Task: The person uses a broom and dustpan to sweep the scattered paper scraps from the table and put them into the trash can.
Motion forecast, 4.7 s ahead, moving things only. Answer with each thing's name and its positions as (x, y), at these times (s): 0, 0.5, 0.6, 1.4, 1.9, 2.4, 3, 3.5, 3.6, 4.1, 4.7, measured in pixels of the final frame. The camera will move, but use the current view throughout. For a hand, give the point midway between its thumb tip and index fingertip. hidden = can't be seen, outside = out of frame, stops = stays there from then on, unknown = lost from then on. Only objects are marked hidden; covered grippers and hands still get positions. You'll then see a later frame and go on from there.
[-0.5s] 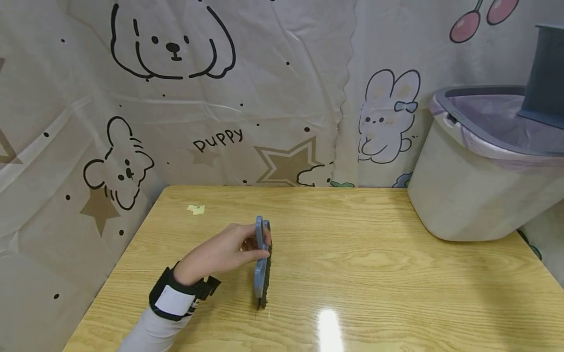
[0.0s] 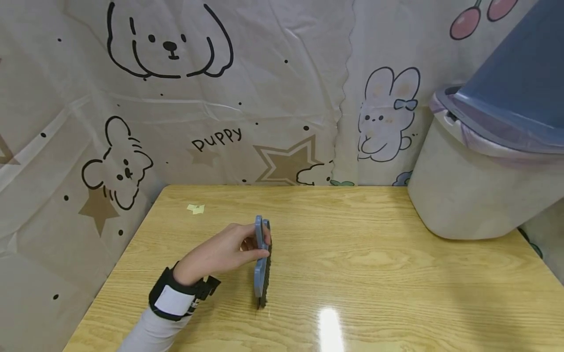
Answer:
blue hand broom: (262, 266) (262, 265) (262, 265) (261, 262) (260, 261) (247, 241) (179, 180) (187, 192) (191, 194) (199, 201) (220, 214)
blue dustpan: hidden (412, 149) (383, 170) (323, 258) (321, 266) (321, 268) (320, 271) stops
yellow paper scraps: (196, 208) (196, 208) (196, 208) (196, 208) (196, 208) (196, 208) (196, 208) (196, 208) (196, 208) (200, 210) (216, 229)
left hand: (264, 249) (265, 247) (265, 247) (263, 245) (261, 243) (246, 229) (179, 192) (184, 201) (187, 202) (193, 208) (213, 223)

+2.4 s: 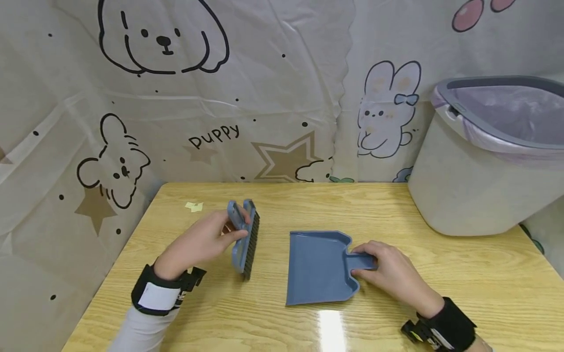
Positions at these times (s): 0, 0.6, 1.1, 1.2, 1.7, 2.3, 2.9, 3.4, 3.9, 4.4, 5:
blue hand broom: (245, 241) (176, 178) (185, 190) (188, 193) (197, 199) (218, 213) (236, 251) (234, 227) (232, 226) (256, 254) (238, 245)
yellow paper scraps: (194, 206) (194, 206) (194, 206) (194, 206) (197, 209) (213, 229) (232, 271) (238, 280) stops
left hand: (244, 228) (176, 191) (182, 199) (185, 200) (191, 206) (211, 222) (236, 251) (228, 235) (225, 233) (247, 261) (234, 253)

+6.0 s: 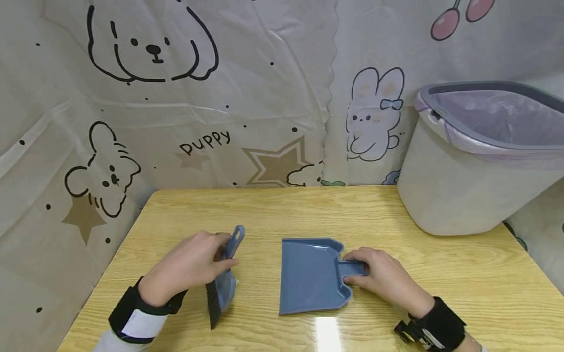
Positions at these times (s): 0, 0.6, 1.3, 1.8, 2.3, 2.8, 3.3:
blue hand broom: (224, 279) (250, 267) (233, 268) (248, 276) (269, 272) (257, 255) (255, 270)
blue dustpan: (313, 275) (313, 276) (314, 275) (312, 275) (312, 276) (313, 276) (324, 267)
yellow paper scraps: (236, 283) (257, 284) (264, 286) (264, 286) (277, 287) (282, 293) (282, 293)
small yellow paper scrap: hidden hidden (269, 285) (269, 285) (280, 282) (290, 282) (301, 273)
left hand: (229, 258) (255, 253) (239, 254) (254, 255) (272, 257) (259, 244) (256, 251)
right hand: (334, 267) (334, 267) (334, 267) (334, 268) (333, 269) (333, 268) (344, 257)

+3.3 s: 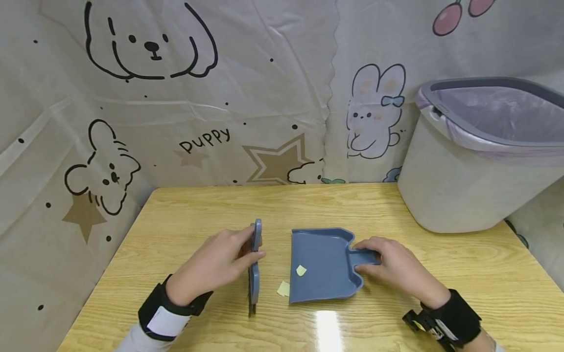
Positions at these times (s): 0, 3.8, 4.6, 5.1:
blue dustpan: (324, 265) (425, 174) (338, 275) (337, 280)
right hand: (344, 255) (474, 172) (359, 260) (357, 269)

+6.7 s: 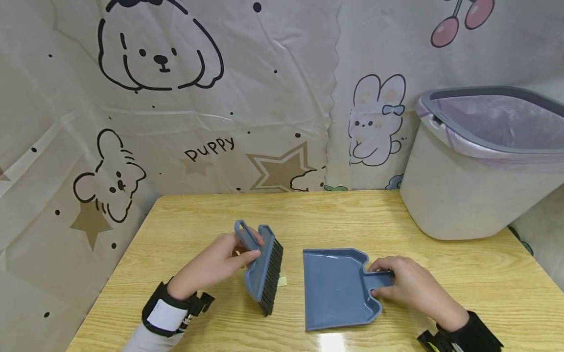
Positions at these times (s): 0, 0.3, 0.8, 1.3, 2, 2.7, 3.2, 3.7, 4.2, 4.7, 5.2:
blue hand broom: (264, 267) (257, 255) (262, 247) (271, 276) (235, 262) (260, 285) (279, 287) (274, 268) (265, 276) (281, 286) (291, 283)
blue dustpan: (339, 289) (339, 289) (339, 289) (339, 288) (340, 287) (335, 289) (333, 290) (334, 290) (334, 290) (332, 291) (328, 294)
yellow paper scraps: (282, 281) (282, 281) (282, 281) (271, 282) (270, 292) (270, 292) (288, 296) (337, 294) (337, 294) (337, 294) (329, 298)
left hand: (258, 246) (250, 236) (256, 250) (258, 278) (238, 253) (265, 265) (284, 270) (269, 253) (265, 258) (284, 267) (281, 262)
right hand: (359, 281) (359, 281) (359, 280) (360, 280) (360, 280) (356, 281) (354, 282) (354, 282) (354, 281) (353, 282) (346, 285)

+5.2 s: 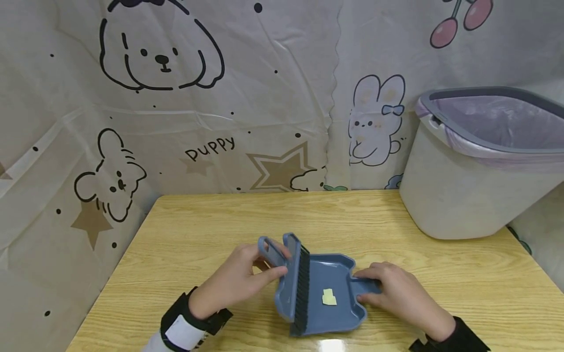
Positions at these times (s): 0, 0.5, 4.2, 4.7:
blue hand broom: (292, 282) (262, 263) (267, 280) (267, 280)
blue dustpan: (328, 293) (330, 270) hidden hidden
yellow paper scraps: (329, 297) (336, 275) hidden hidden
left hand: (282, 261) (258, 247) (268, 261) (267, 260)
right hand: (346, 284) (354, 263) unknown

